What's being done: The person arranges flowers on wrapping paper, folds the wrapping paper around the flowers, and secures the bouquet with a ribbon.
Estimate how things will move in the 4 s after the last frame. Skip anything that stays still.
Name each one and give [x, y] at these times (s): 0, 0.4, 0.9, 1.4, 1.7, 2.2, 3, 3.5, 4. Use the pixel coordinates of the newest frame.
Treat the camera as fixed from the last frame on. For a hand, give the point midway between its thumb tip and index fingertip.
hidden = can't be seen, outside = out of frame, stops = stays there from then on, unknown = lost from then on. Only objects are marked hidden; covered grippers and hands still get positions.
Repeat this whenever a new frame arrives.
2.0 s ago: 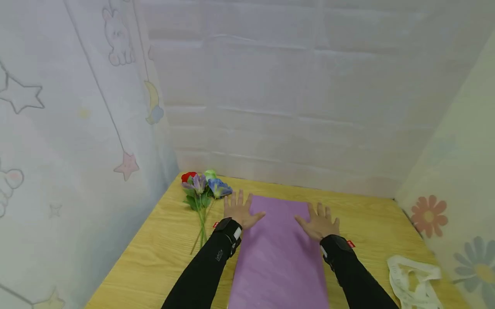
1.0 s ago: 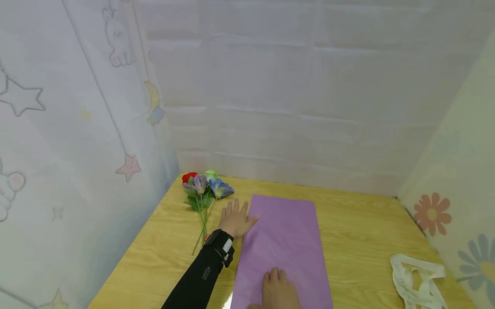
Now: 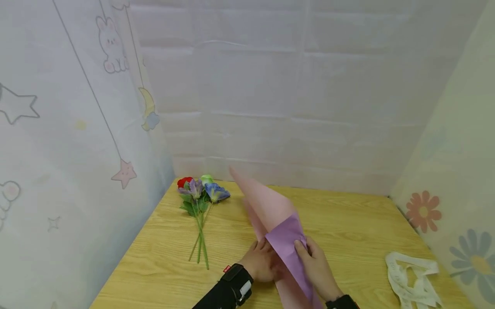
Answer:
purple and pink wrapping paper: [278, 232] [287, 222] [292, 234] [295, 245] [289, 246] [286, 248] stops
red rose: [184, 182] [184, 182] [184, 182] [184, 182] [184, 182] [184, 182] [180, 179] [245, 146] [282, 184]
left hand: [284, 261] [278, 264] [272, 265] [273, 267] [272, 269] [245, 244] [203, 227] [247, 213] [285, 240]
right hand: [300, 245] [328, 238] [346, 256] [360, 226] [313, 258] unknown

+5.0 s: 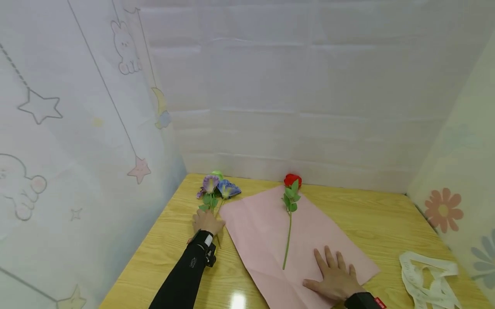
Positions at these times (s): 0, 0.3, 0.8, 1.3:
purple flower: [210, 184] [211, 183] [232, 159] hidden
left hand: [222, 217] [218, 225] [232, 197] unknown

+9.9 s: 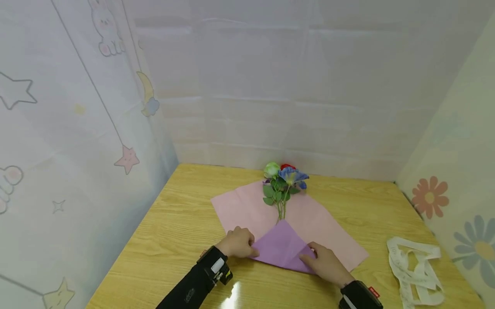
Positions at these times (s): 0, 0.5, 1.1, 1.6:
left hand: [259, 254] [271, 254] [274, 250] unknown
right hand: [307, 253] [296, 258] [283, 270] [296, 274]

